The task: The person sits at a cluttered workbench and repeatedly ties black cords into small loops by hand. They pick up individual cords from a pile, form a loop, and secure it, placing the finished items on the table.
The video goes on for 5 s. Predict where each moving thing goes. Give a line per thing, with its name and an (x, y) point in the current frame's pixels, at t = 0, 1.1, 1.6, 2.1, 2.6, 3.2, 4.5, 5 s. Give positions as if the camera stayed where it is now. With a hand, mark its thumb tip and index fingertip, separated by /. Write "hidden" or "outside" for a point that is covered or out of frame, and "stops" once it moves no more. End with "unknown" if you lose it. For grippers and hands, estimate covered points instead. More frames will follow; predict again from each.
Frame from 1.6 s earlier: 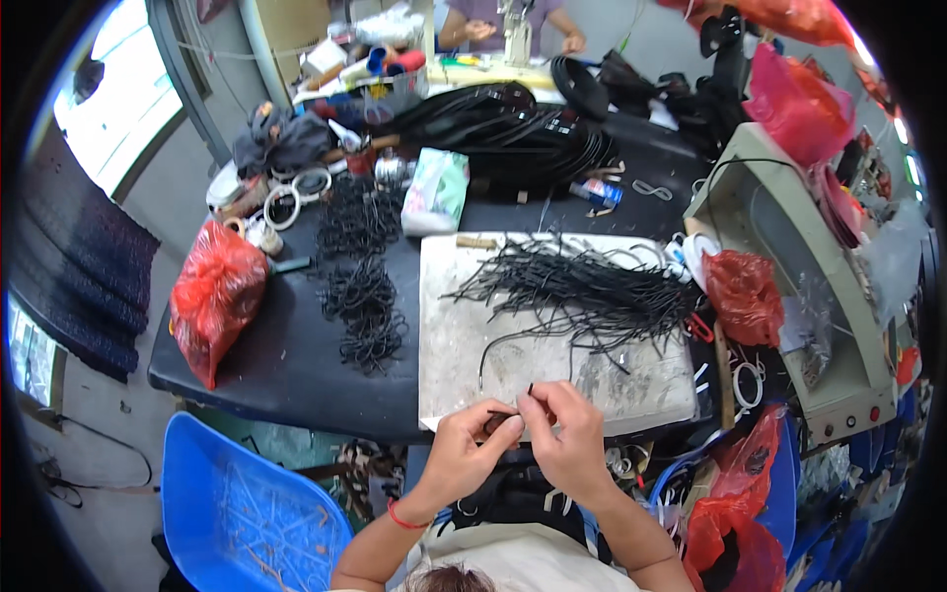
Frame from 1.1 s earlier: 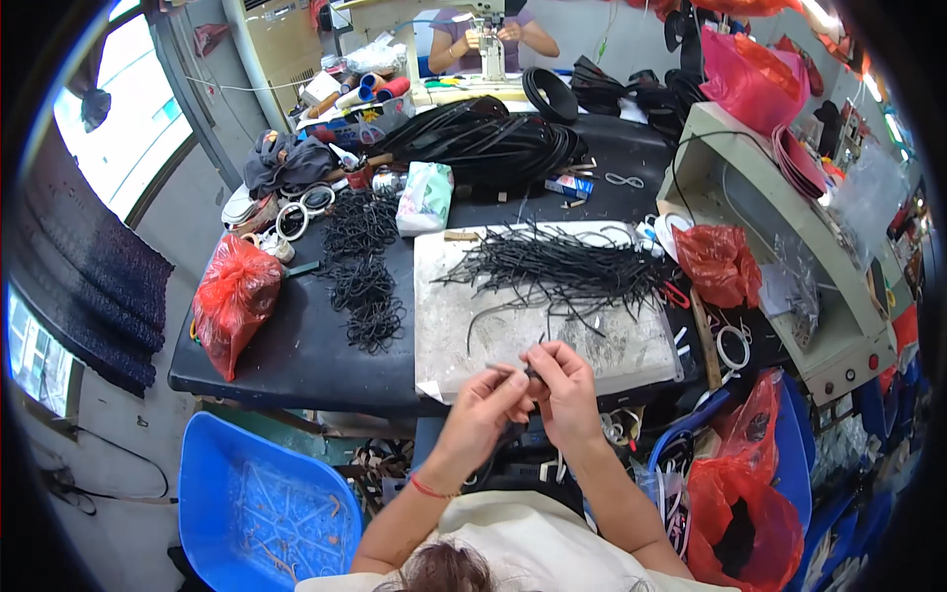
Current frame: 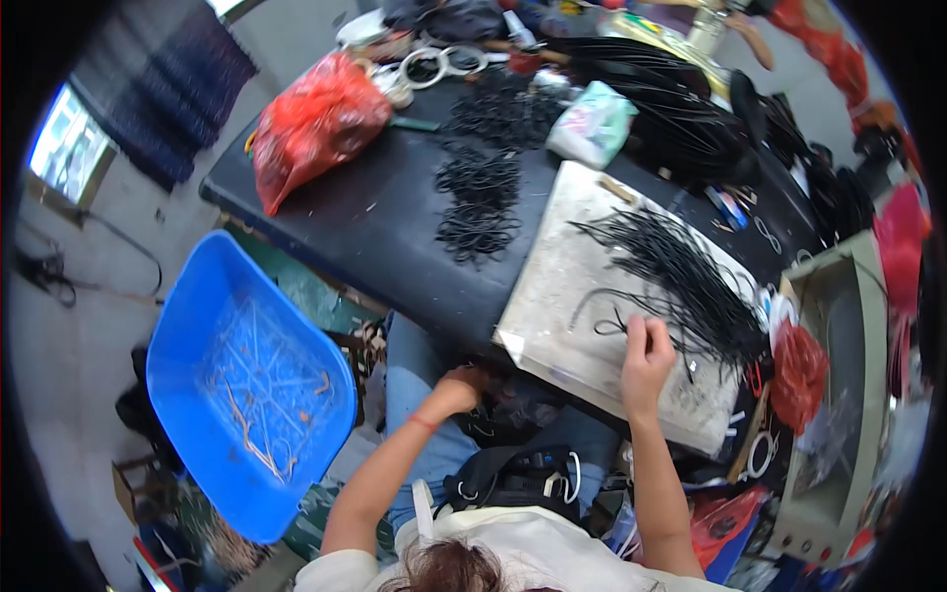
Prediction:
black cord: (614, 326) (618, 356) (613, 341) (594, 314) (592, 305) hidden hidden (137, 439)
empty red plastic bag: hidden hidden hidden (394, 398) (97, 427) (248, 387) hidden hidden
left hand: (485, 390)/(481, 384) (479, 379)/(472, 376) (495, 368)/(487, 366) (286, 427)/(279, 423) (145, 492)/(140, 488) (260, 491)/(225, 496) (135, 581)/(131, 581) unknown
right hand: (636, 318)/(634, 341) (635, 337)/(635, 348) (632, 326)/(634, 344) (615, 303)/(620, 318) (616, 297)/(620, 309) (341, 332)/(353, 327) (135, 570)/(143, 568) (126, 423)/(136, 429)

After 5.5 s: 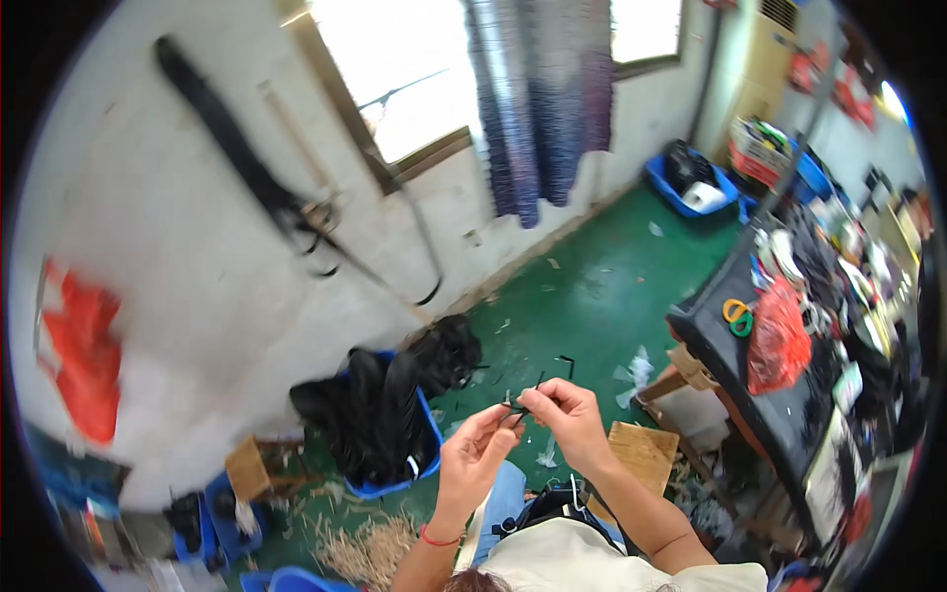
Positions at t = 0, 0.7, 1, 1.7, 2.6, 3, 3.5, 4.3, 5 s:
black cord: (519, 408) (571, 215) (624, 169) (700, 108) (767, 111) (781, 125) (726, 145) (656, 248) (553, 485)
left hand: (507, 432)/(508, 412) (571, 212)/(571, 218) (624, 168)/(624, 173) (698, 109)/(697, 114) (766, 110)/(765, 113) (783, 123)/(779, 126) (727, 143)/(724, 145) (663, 242)/(656, 242) (555, 478)/(546, 486)
right hand: (533, 393)/(526, 403) (580, 211)/(581, 223) (627, 165)/(628, 179) (705, 105)/(705, 113) (771, 112)/(770, 116) (789, 130)/(782, 128) (717, 141)/(717, 143) (634, 249)/(651, 254) (539, 498)/(532, 493)

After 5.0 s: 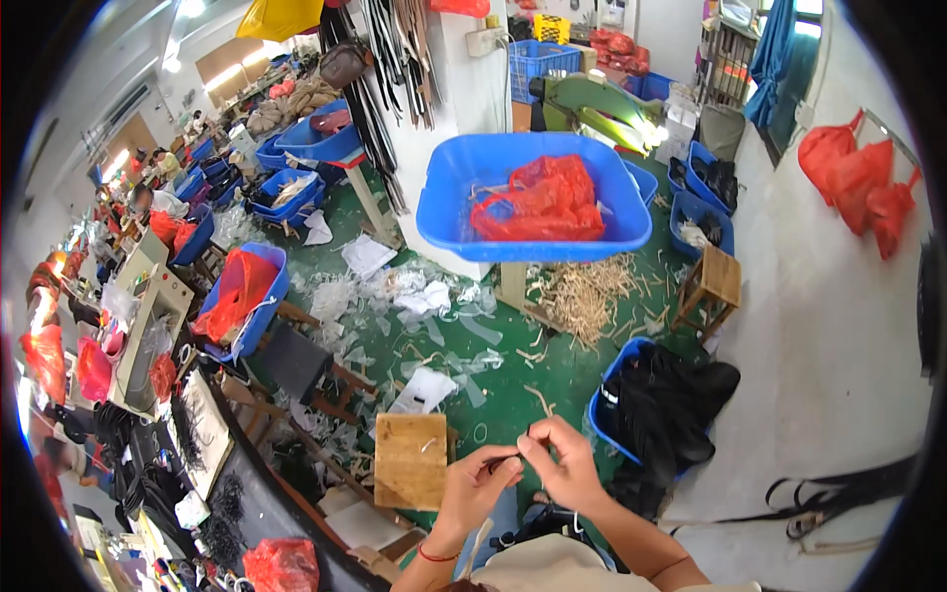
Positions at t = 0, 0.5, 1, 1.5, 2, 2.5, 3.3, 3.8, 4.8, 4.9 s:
black cord: (513, 456) (426, 309) (335, 278) (314, 263) (231, 317) (186, 399) (204, 419) (216, 388) (210, 398) (211, 398)
left hand: (514, 462)/(517, 451) (426, 308)/(432, 317) (317, 283)/(339, 284) (309, 266)/(314, 270) (234, 321)/(235, 324) (188, 403)/(192, 402) (203, 419)/(207, 419) (217, 391)/(218, 393) (212, 398)/(213, 400) (212, 398)/(214, 401)
right hand: (523, 442)/(530, 443) (433, 304)/(442, 312) (348, 248)/(343, 275) (313, 245)/(319, 265) (226, 312)/(233, 311) (173, 384)/(186, 399) (199, 418)/(205, 415) (205, 389)/(215, 388) (206, 402)/(209, 400) (208, 402)/(209, 401)

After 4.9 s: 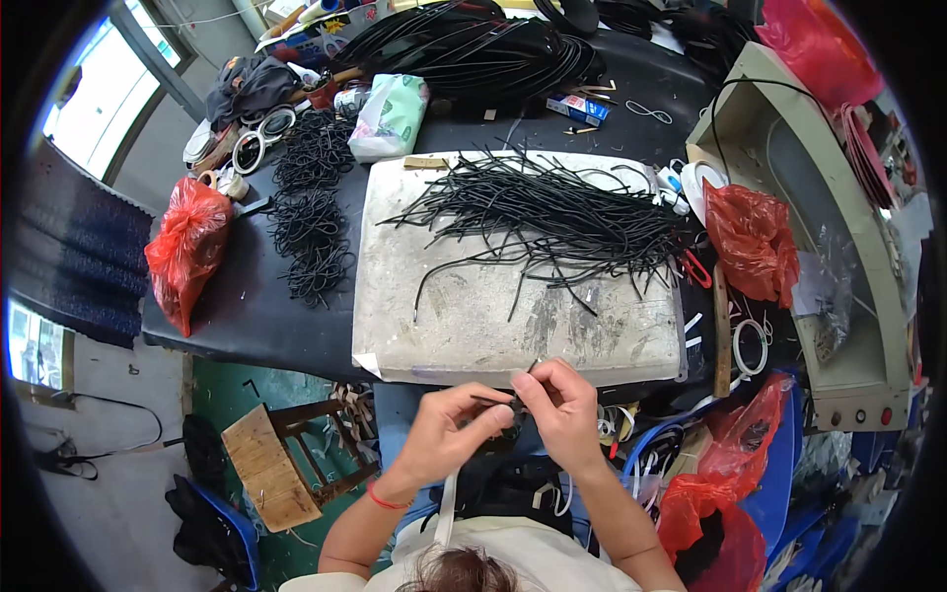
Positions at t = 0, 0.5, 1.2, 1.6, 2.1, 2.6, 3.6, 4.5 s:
black cord: (453, 263) (442, 265) (408, 326) (414, 352) (420, 371) (438, 380) (428, 383) (431, 394)
left hand: (502, 410)/(505, 399) (306, 267)/(289, 258) (406, 373)/(425, 361) (432, 361)/(453, 352) (430, 367)/(445, 369) (445, 388)/(450, 383) (437, 394)/(442, 371) (451, 406)/(438, 377)
right hand: (519, 380)/(524, 384) (496, 266)/(483, 252) (484, 302)/(466, 280) (462, 370)/(450, 355) (471, 376)/(460, 361) (489, 388)/(474, 376) (458, 409)/(455, 399) (457, 380)/(462, 379)

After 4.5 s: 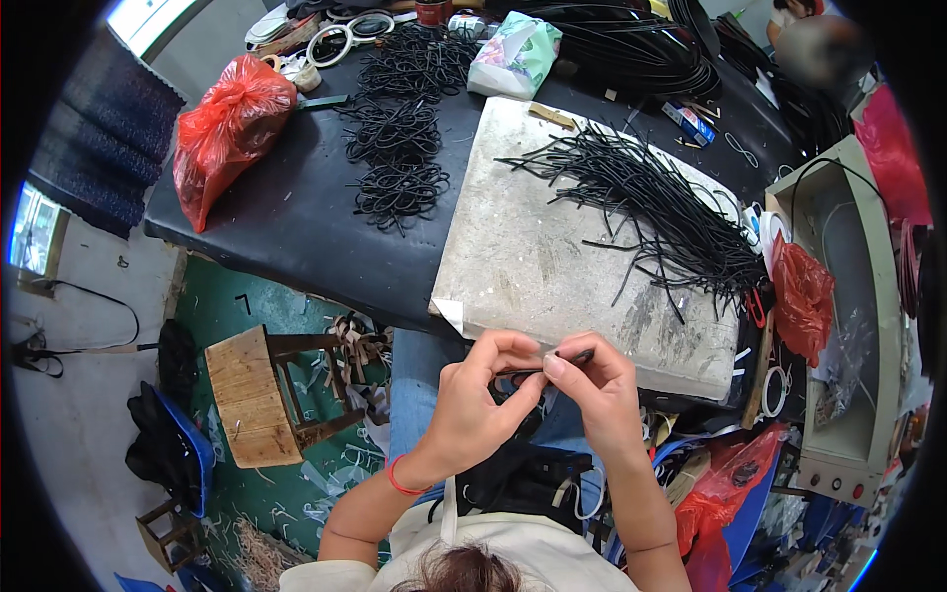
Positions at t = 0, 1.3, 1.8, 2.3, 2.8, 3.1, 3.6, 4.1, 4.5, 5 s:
black cord: (543, 366) (564, 394) (557, 364) (547, 332) (558, 339) (556, 336) (557, 337) hidden hidden hidden
black cord: (620, 247) (620, 247) (620, 247) (620, 247) (620, 247) (620, 247) (620, 247) (617, 248) (562, 289) (561, 304)
left hand: (539, 380)/(532, 346) (555, 412)/(559, 404) (549, 366)/(552, 370) (532, 345)/(547, 351) (531, 332)/(537, 343) (536, 329)/(548, 325) (531, 324)/(550, 329) (479, 230)/(477, 194) (544, 305)/(550, 288) (516, 337)/(525, 329)
right hand: (558, 354)/(560, 354) (577, 350)/(580, 380) (572, 351)/(567, 363) (609, 336)/(564, 343) (593, 319)/(577, 318) (615, 322)/(576, 325) (620, 324)/(568, 327) (630, 264)/(632, 255) (586, 299)/(578, 286) (619, 303)/(620, 281)

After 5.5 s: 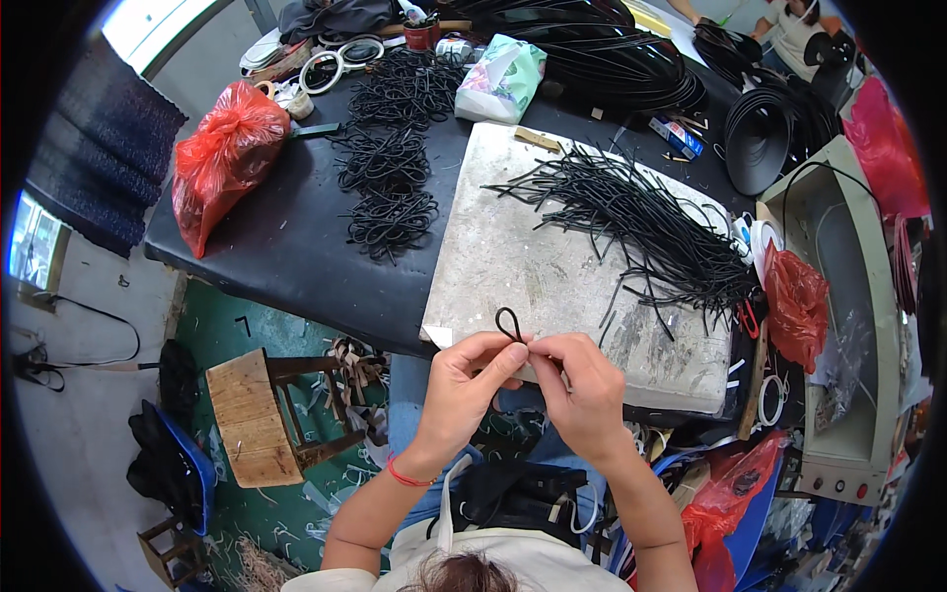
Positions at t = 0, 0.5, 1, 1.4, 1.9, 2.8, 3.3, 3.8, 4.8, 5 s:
black cord: (516, 337) (523, 349) (534, 366) (522, 356) (528, 362) (539, 383) (536, 377) (548, 376) (525, 360) (523, 353)
left hand: (514, 347)/(525, 340) (519, 364)/(529, 364) (517, 380)/(529, 364) (510, 365)/(520, 349) (517, 372)/(513, 352) (537, 399)/(542, 387) (528, 398)/(533, 380) (541, 390)/(537, 382) (512, 363)/(520, 357) (515, 359)/(530, 350)
right hand: (536, 360)/(537, 337) (546, 364)/(547, 346) (556, 364)/(552, 350) (546, 386)/(538, 369) (534, 376)/(539, 378) (546, 347)/(545, 351) (551, 340)/(548, 344) (551, 350)/(554, 372) (544, 391)/(530, 371) (550, 386)/(544, 369)

